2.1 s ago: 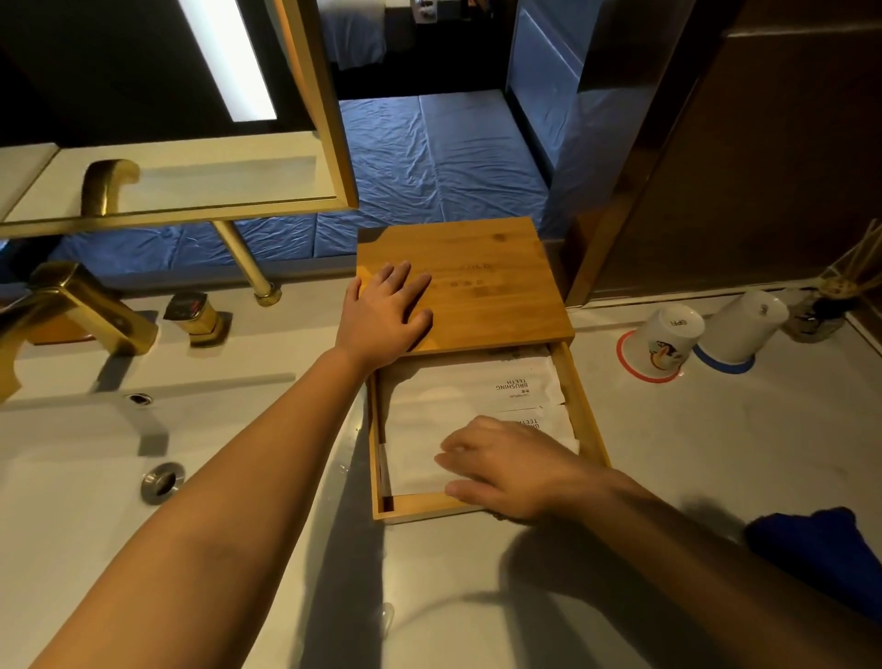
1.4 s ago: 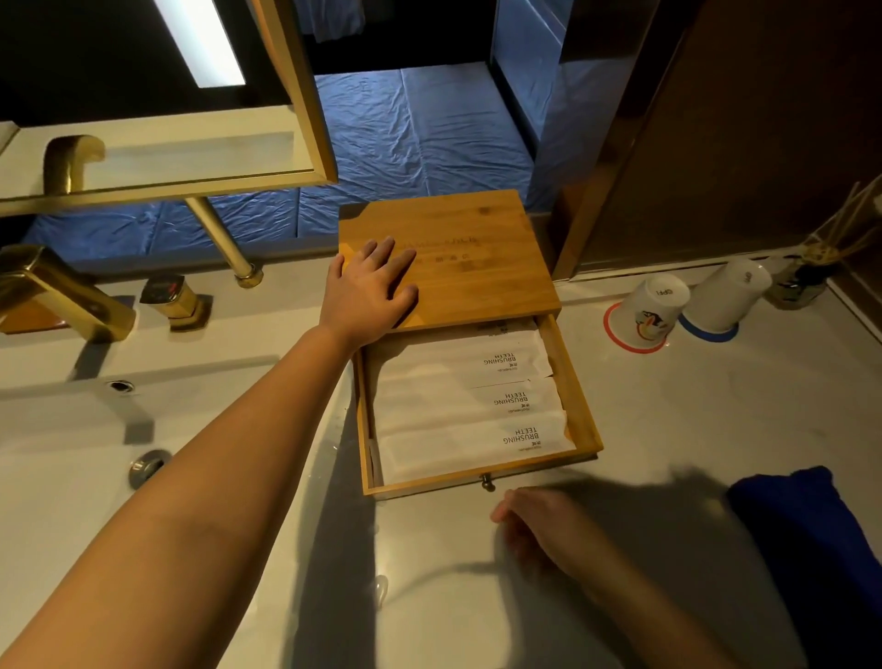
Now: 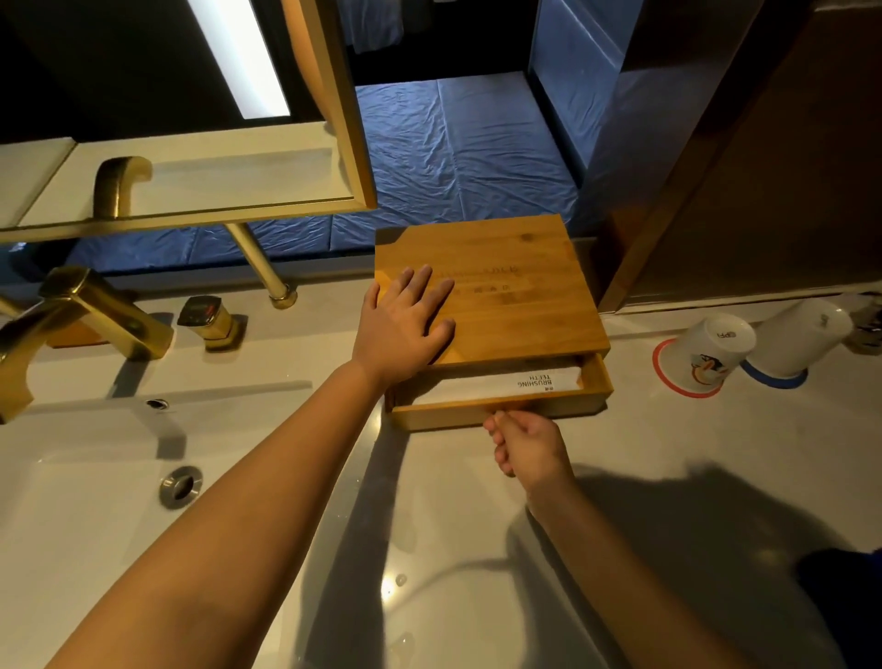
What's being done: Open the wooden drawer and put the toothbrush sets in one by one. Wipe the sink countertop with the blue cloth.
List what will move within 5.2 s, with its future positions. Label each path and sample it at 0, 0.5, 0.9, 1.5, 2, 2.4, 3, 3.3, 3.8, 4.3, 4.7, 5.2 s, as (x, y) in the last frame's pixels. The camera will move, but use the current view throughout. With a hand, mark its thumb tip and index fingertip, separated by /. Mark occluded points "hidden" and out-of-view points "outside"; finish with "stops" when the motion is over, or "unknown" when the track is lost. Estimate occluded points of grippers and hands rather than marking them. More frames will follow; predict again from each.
wooden drawer: (499, 397) (494, 374) stops
blue cloth: (846, 600) (846, 600) (846, 600) outside (863, 647) (826, 648) outside outside (513, 666) outside (538, 666) outside
left hand: (449, 316)/(447, 276) (448, 318)/(446, 279) (462, 307)/(450, 270) outside/(662, 597) outside/(667, 613) outside/(671, 615) outside outside/(151, 643) outside/(159, 640) stops
right hand: (495, 412)/(481, 431) (486, 376)/(472, 390) (534, 413)/(523, 424) outside/(869, 588) outside/(864, 623) outside/(839, 643) outside outside outside/(508, 652) outside/(509, 645) outside/(521, 615) outside/(460, 625)

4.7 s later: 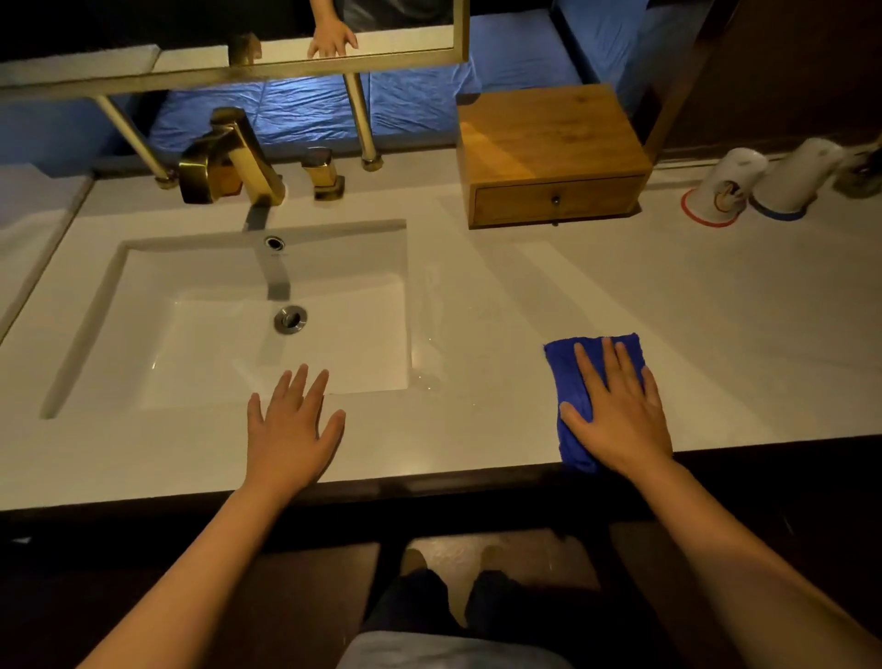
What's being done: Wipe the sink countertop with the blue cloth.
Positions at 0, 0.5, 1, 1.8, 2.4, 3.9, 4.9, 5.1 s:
blue cloth: (593, 393) (523, 395) (385, 361) (470, 404) (359, 361) (390, 329) (444, 266) (446, 268)
left hand: (338, 409)/(321, 370) (337, 410)/(320, 370) (336, 408)/(316, 368) (336, 408)/(313, 368) (336, 406)/(311, 365) (354, 367)/(329, 340) stops
right hand: (563, 399)/(585, 344) (500, 384)/(542, 351) (363, 349)/(377, 323) (452, 413)/(475, 370) (342, 339)/(347, 323) (382, 307)/(365, 297) (428, 246)/(441, 231) (440, 268)/(447, 235)

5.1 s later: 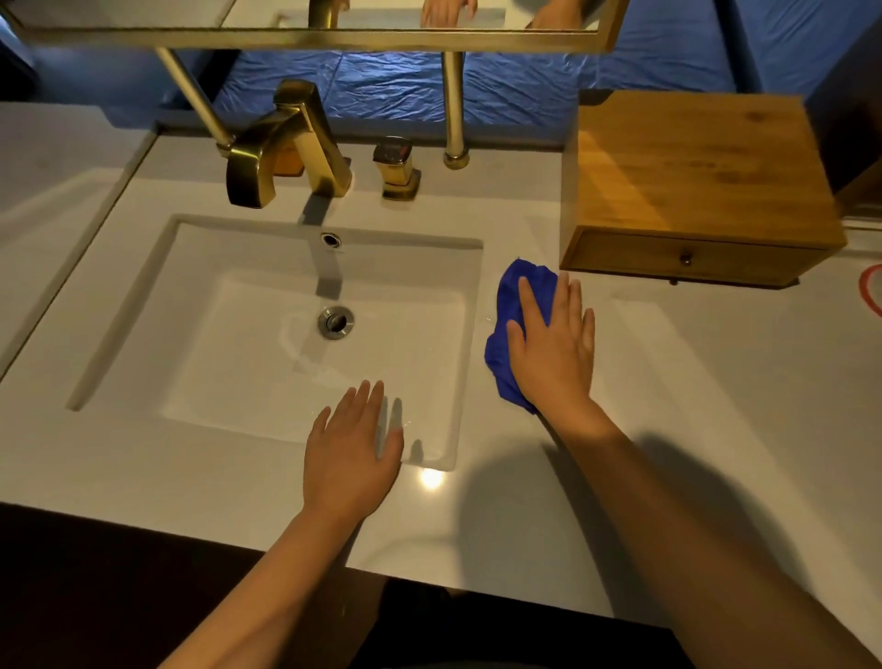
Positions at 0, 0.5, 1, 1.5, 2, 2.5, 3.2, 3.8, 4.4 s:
blue cloth: (524, 331) (488, 305) (470, 414) (453, 416) (470, 455) (705, 525) outside outside outside
left hand: (393, 425)/(377, 381) (393, 426)/(376, 380) (391, 425)/(373, 383) (381, 418)/(365, 380) (404, 440)/(396, 389) (552, 503)/(535, 434) (640, 543)/(591, 467) stops
right hand: (515, 319)/(532, 278) (477, 302)/(491, 267) (467, 414)/(469, 381) (439, 445)/(447, 389) (489, 456)/(480, 429) (736, 544)/(719, 482) outside outside outside

